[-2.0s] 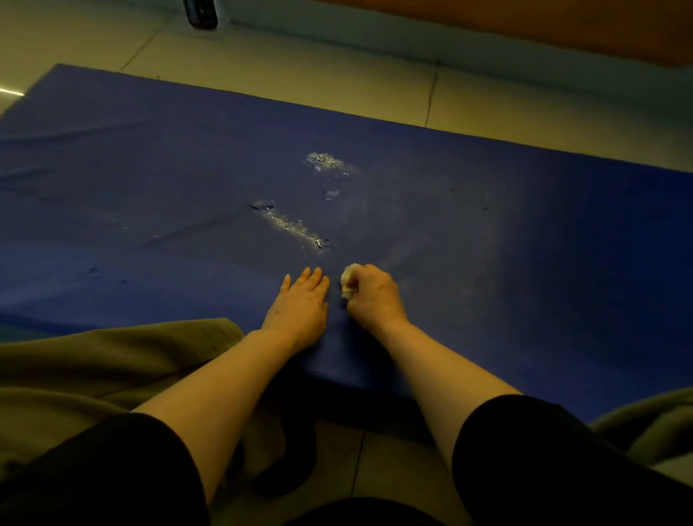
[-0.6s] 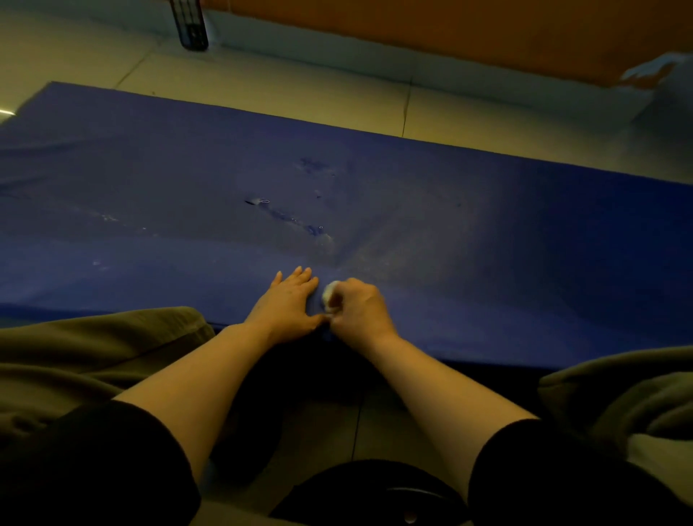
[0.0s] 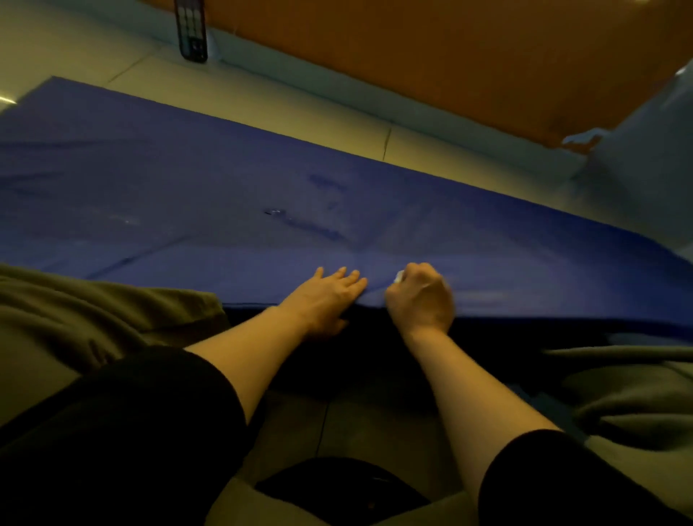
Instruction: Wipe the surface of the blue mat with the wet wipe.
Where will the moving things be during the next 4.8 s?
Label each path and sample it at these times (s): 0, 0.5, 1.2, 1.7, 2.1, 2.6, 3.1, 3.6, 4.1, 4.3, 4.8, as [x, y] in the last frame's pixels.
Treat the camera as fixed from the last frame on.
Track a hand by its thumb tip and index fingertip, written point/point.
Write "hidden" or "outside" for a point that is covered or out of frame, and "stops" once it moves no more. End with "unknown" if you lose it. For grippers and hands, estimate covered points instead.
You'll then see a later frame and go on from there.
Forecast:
crumpled white wet wipe: [398, 278] [502, 325] [512, 343] [464, 322] [445, 313] [431, 310] [437, 302] [427, 289] [409, 278] [386, 276] [393, 265]
left hand: [345, 319]/[364, 273] [474, 364]/[462, 328] [435, 335]/[433, 306] [395, 313]/[387, 287] [385, 309]/[385, 288] [385, 309]/[384, 288] [385, 304]/[376, 272] [378, 307]/[365, 266] [375, 314]/[363, 264] stops
right hand: [406, 274]/[409, 278] [508, 326]/[508, 330] [516, 352]/[512, 354] [470, 333]/[462, 331] [447, 317]/[448, 315] [432, 306]/[434, 309] [442, 298]/[444, 303] [431, 287]/[430, 293] [414, 280]/[413, 281] [391, 279]/[389, 275] [397, 270]/[397, 266]

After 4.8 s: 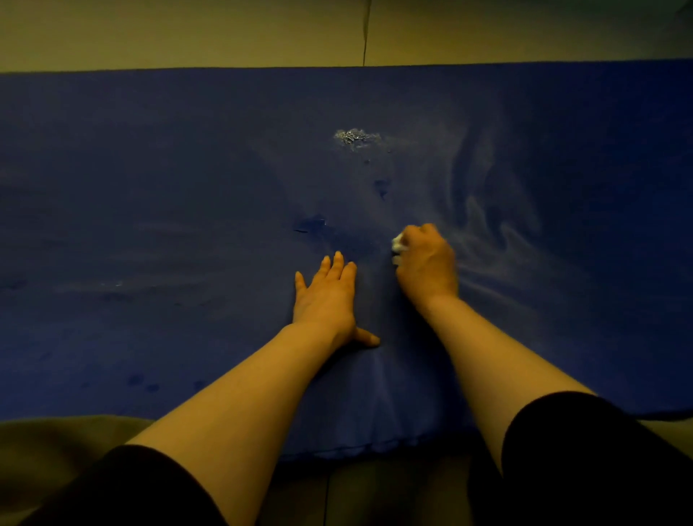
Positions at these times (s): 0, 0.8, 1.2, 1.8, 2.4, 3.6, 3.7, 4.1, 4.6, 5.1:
crumpled white wet wipe: [397, 246] [360, 239] [386, 218] [352, 214] [411, 163] [351, 135] [366, 127] [350, 118] [347, 98] [349, 84]
left hand: [377, 340]/[350, 256] [375, 338]/[351, 255] [345, 264]/[334, 236] [327, 237]/[344, 180] [313, 236]/[349, 159] [322, 175]/[334, 103] [322, 175]/[335, 105] [322, 176]/[335, 107] [324, 170]/[336, 105] [323, 153]/[329, 85]
right hand: [404, 253]/[403, 246] [365, 249]/[364, 245] [390, 223]/[390, 220] [358, 221]/[357, 220] [413, 173]/[410, 165] [357, 139]/[356, 140] [375, 133]/[372, 128] [355, 118]/[355, 117] [352, 99]/[351, 98] [356, 84]/[355, 79]

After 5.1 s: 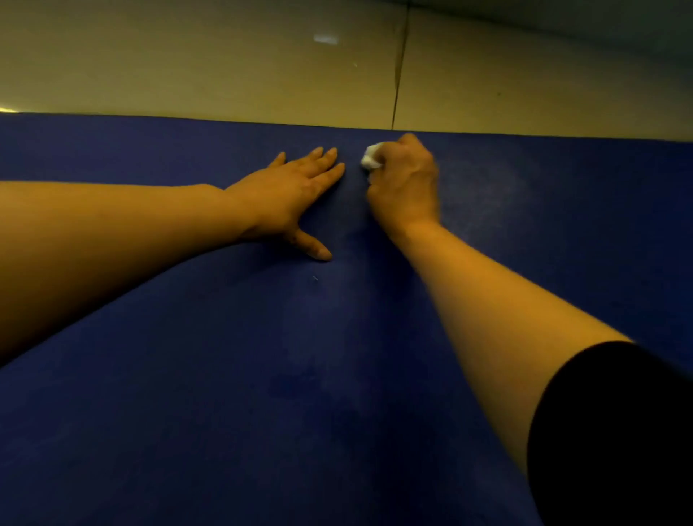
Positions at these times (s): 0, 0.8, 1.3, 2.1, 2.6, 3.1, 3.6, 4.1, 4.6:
crumpled white wet wipe: [371, 157] [399, 129] [365, 129] [377, 168] [387, 200] [413, 216] [395, 233] [385, 253] [420, 279]
left hand: [327, 258]/[343, 158] [285, 258]/[308, 166] [272, 268]/[289, 181] [271, 265]/[285, 186] [256, 327]/[275, 237] [255, 327]/[276, 236] [254, 326]/[275, 236] [254, 324]/[273, 235] [261, 334]/[256, 275]
right hand: [382, 160]/[380, 151] [402, 133]/[406, 127] [370, 136]/[373, 128] [381, 179]/[372, 167] [392, 221]/[383, 208] [421, 233]/[412, 221] [403, 254]/[394, 242] [388, 273]/[379, 267] [430, 305]/[416, 291]

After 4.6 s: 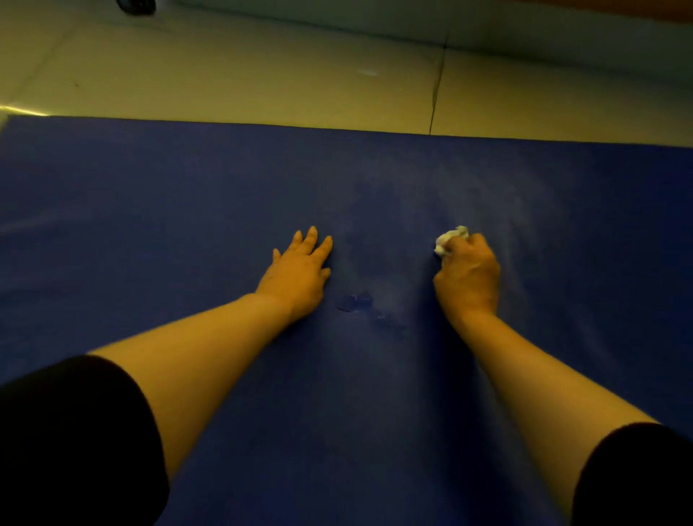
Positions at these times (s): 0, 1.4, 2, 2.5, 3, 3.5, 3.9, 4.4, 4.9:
crumpled white wet wipe: [448, 240] [442, 317] [419, 358] [412, 396] [403, 440] [397, 476] [434, 503] outside outside
left hand: [330, 271]/[327, 232] [350, 366]/[323, 278] [345, 437]/[318, 331] [357, 495]/[323, 384] [351, 513]/[325, 416] outside/[327, 433] outside/[332, 447] outside/[341, 471] outside
right hand: [455, 259]/[445, 250] [452, 346]/[438, 333] [432, 369]/[425, 359] [425, 402]/[423, 395] [413, 448]/[413, 441] [401, 480]/[410, 475] [440, 513]/[448, 505] outside outside

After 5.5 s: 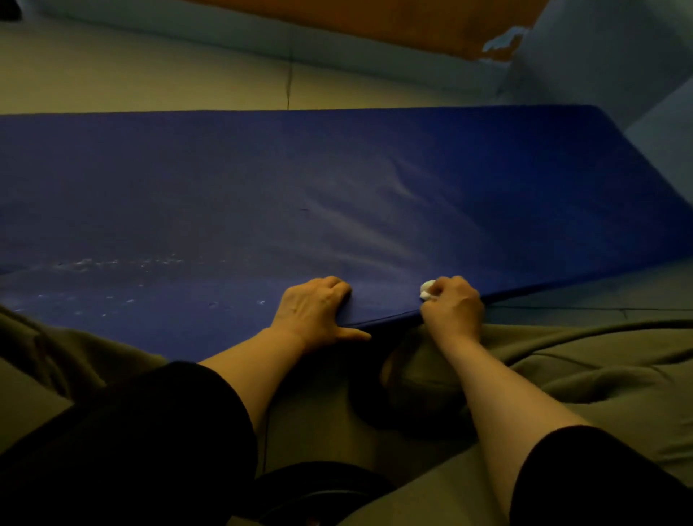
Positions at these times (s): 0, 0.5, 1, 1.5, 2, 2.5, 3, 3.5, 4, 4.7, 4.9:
crumpled white wet wipe: [428, 291] [397, 297] [362, 290] [340, 280] [334, 270] [326, 260] [336, 249] [320, 243] [312, 239] [278, 241] [310, 226]
left hand: [368, 335]/[346, 294] [324, 320]/[306, 275] [286, 308]/[287, 276] [282, 301]/[277, 265] [277, 308]/[269, 265] [274, 293]/[268, 270] [274, 302]/[263, 240] [276, 306]/[267, 246] stops
right hand: [432, 298]/[430, 294] [400, 302]/[398, 296] [369, 295]/[364, 291] [345, 280]/[348, 279] [339, 272]/[342, 270] [329, 259]/[332, 258] [341, 251]/[339, 250] [324, 245]/[322, 247] [315, 240]/[313, 238] [279, 246]/[277, 242] [315, 228]/[313, 224]

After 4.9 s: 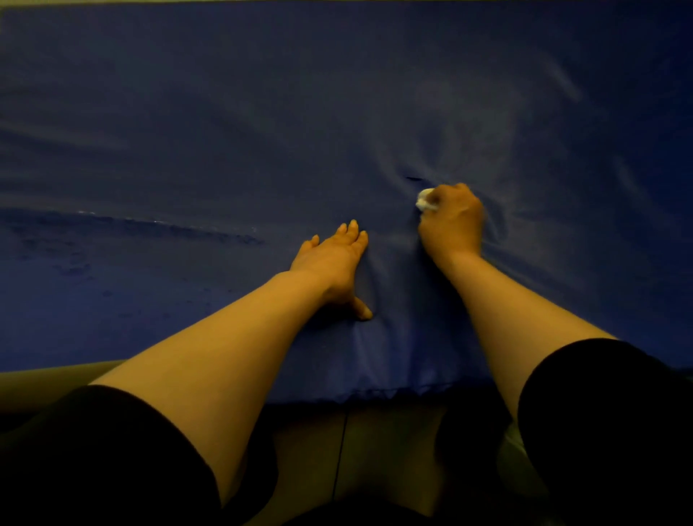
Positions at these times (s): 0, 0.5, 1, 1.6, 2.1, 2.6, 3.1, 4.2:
crumpled white wet wipe: [426, 201] [432, 185] [418, 165] [432, 151] [426, 135] [418, 126] [407, 117] [397, 84]
left hand: [368, 313]/[366, 224] [373, 249]/[355, 211] [357, 238]/[339, 149] [355, 237]/[339, 147] [356, 237]/[340, 147] [356, 235]/[340, 146] [353, 235]/[343, 151] [341, 138]/[341, 83]
right hand: [432, 205]/[429, 197] [441, 192]/[436, 184] [428, 174]/[420, 165] [437, 155]/[433, 152] [433, 140]/[429, 131] [424, 131]/[420, 124] [413, 121]/[410, 115] [396, 96]/[390, 92]

